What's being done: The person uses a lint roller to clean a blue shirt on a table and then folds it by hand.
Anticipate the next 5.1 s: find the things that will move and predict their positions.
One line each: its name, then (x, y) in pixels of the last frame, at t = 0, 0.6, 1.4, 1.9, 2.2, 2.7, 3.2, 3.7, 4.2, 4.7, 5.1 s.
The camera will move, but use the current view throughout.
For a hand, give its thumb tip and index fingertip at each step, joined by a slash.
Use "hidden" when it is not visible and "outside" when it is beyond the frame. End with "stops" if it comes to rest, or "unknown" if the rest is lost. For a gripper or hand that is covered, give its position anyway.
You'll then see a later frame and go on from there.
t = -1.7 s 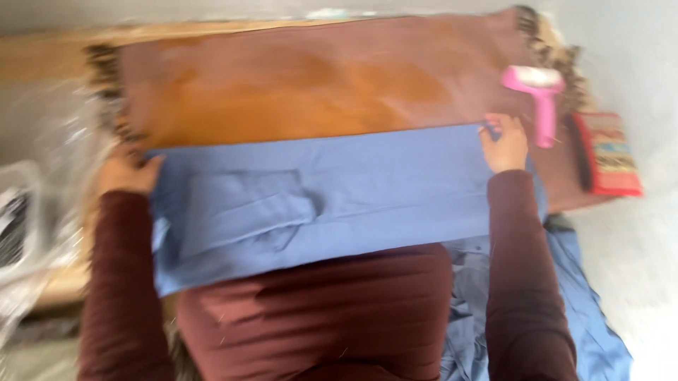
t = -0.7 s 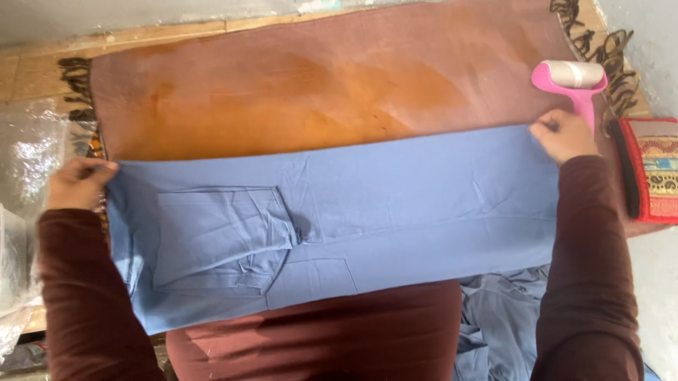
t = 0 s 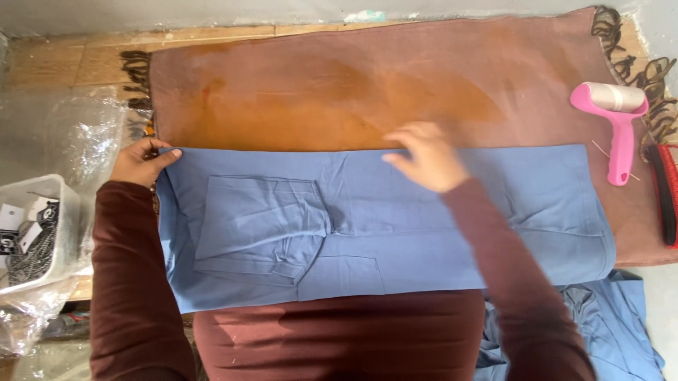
blue shirt: (383, 224) (378, 221) (380, 233) (380, 233) (380, 233) (380, 233) (380, 233) (374, 224) (375, 220) (376, 231) (405, 245)
left hand: (178, 152)/(171, 150) (176, 149)/(167, 137) (234, 167)/(224, 140) (325, 226)/(315, 183) (390, 282)/(393, 244) (382, 285)/(391, 247) (416, 304)/(425, 270) (204, 165)/(194, 146) (288, 158)/(290, 136) (484, 231)/(495, 205) (491, 180)/(502, 180)
right hand: (386, 157)/(387, 140) (346, 149)/(342, 121) (563, 177)/(583, 165) (532, 213)/(555, 184) (441, 259)/(442, 250) (434, 268)/(439, 268) (505, 312)/(502, 294) (583, 175)/(610, 170) (585, 204)/(613, 200) (612, 220)/(608, 205) (569, 219)/(568, 184)

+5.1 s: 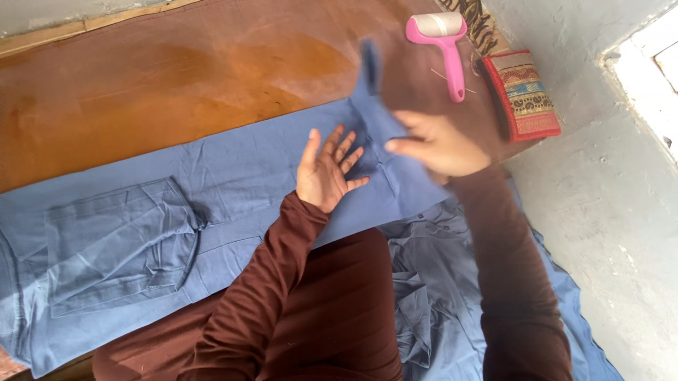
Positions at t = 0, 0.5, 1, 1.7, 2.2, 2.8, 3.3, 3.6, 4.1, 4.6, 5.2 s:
blue shirt: (233, 216) (189, 224) (197, 224) (202, 210) (243, 181) (224, 183) stops
pink lint roller: (445, 44) (445, 44) (445, 44) (445, 44) (445, 44) (445, 44) (445, 44) (443, 41) (441, 67) (328, 91) (390, 96)
left hand: (315, 129)/(343, 127) (330, 163)/(300, 126) (313, 175)/(296, 128) (335, 111)/(331, 93) (296, 17)/(302, 10) (338, 124)/(331, 91) (353, 246)/(352, 224) (375, 243)/(375, 223) (360, 225)/(360, 188) (357, 225)/(356, 204) (351, 101)/(339, 64)
right hand: (385, 144)/(381, 113) (363, 205)/(365, 175) (390, 210)/(401, 198) (383, 208)/(389, 197) (395, 163)/(403, 143) (357, 171)/(357, 136) (400, 186)/(390, 183) (431, 82)/(453, 54) (449, 92)/(458, 63) (334, 108)/(334, 87) (396, 113)/(402, 89)

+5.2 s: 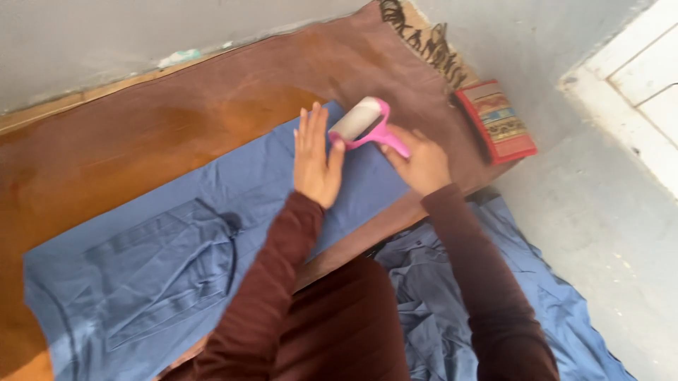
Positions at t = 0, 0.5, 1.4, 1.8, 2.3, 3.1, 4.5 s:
pink lint roller: (375, 131) (449, 217) (441, 259) (260, 239) (38, 272) (275, 245) (285, 281)
left hand: (339, 142)/(325, 110) (350, 145)/(342, 125) (348, 292)/(339, 253) (137, 339)/(125, 314) (98, 358)/(90, 347) (162, 269)/(149, 239) (164, 267)/(150, 237)
right hand: (382, 148)/(385, 126) (461, 237)/(466, 220) (450, 286)/(455, 266) (264, 271)/(257, 245) (31, 290)/(26, 268) (272, 275)/(266, 252) (285, 328)/(284, 299)

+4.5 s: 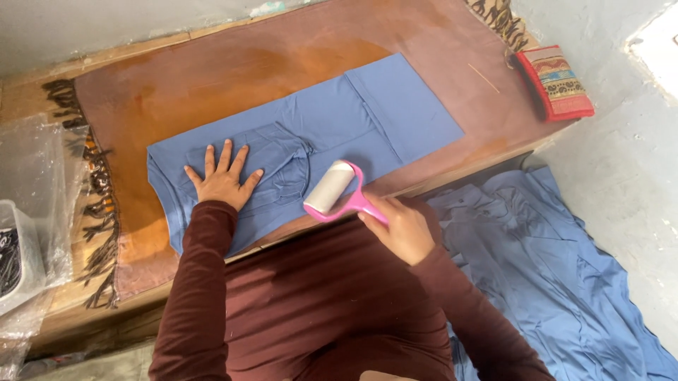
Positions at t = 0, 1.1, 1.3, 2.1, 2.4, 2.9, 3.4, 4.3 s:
blue shirt: (300, 151) (300, 151) (300, 151) (300, 151) (300, 151) (300, 151) (300, 151) (311, 164)
pink lint roller: (352, 199) (499, 103) stops
left hand: (259, 171)/(247, 149) (255, 216)/(237, 187) (256, 216)/(238, 187) (272, 277)/(250, 246) (223, 307)/(210, 295) (354, 89)/(353, 79) (329, 57)/(319, 57) (186, 122)/(174, 128)
right hand: (361, 218)/(361, 196) (430, 137)/(433, 137) (450, 126)/(452, 125) (320, 357)/(308, 346) (386, 306)/(395, 304) (468, 124)/(480, 113) (461, 115)/(469, 107) (373, 57)/(377, 41)

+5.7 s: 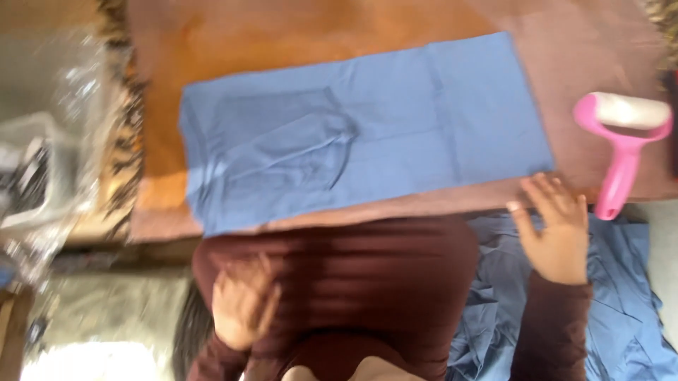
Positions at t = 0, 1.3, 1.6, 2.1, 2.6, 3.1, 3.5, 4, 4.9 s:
blue shirt: (360, 134) (328, 136) (337, 134) (359, 135) (329, 136) (286, 125) (275, 132) (262, 132) (269, 143)
left hand: (277, 290)/(264, 258) (500, 70)/(522, 53) (508, 51)/(508, 58) (494, 23)/(502, 13) outside/(341, 10) (213, 53)/(208, 48) (172, 97)/(175, 90) (239, 50)/outside (200, 116)/(177, 68)
right hand: (513, 205)/(521, 183) (541, 150)/(556, 147) (545, 149)/(560, 157) (549, 142)/(560, 151) (448, 139)/(474, 146) (257, 189)/(267, 172) (220, 192)/(218, 189) (267, 164)/(253, 136) (318, 177)/(329, 139)

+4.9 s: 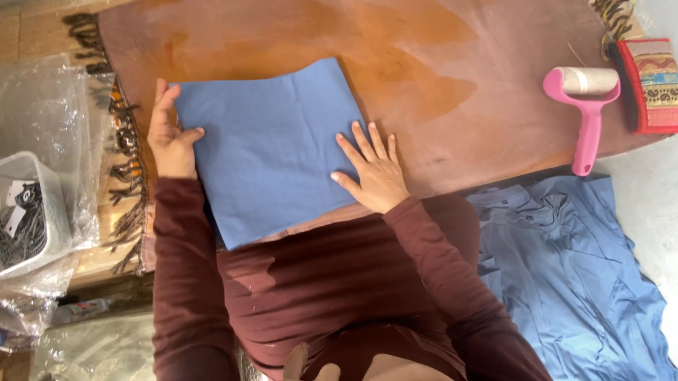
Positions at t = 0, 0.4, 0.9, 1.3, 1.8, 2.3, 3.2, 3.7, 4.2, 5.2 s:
blue shirt: (275, 150) (287, 150) stops
pink lint roller: (588, 106) (588, 106) (588, 106) (588, 106) (588, 106) (586, 96) (281, 193) (274, 133) (232, 66) (475, 185)
left hand: (203, 133)/(176, 87) (248, 133)/(240, 104) (198, 117)/(187, 111) (178, 96)/(172, 92) (296, 197)/(274, 149) (233, 269)/(221, 263) (218, 260)/(198, 261) (165, 178)/(104, 155) (173, 114)/(135, 81) (275, 121)/(269, 98)
right hand: (335, 174)/(338, 137) (308, 109)/(307, 76) (307, 108)/(313, 77) (322, 116)/(326, 84) (336, 158)/(334, 121) (572, 108)/(613, 101) (291, 206)/(287, 183) (282, 148)/(278, 126) (239, 84)/(238, 63) (483, 203)/(488, 183)

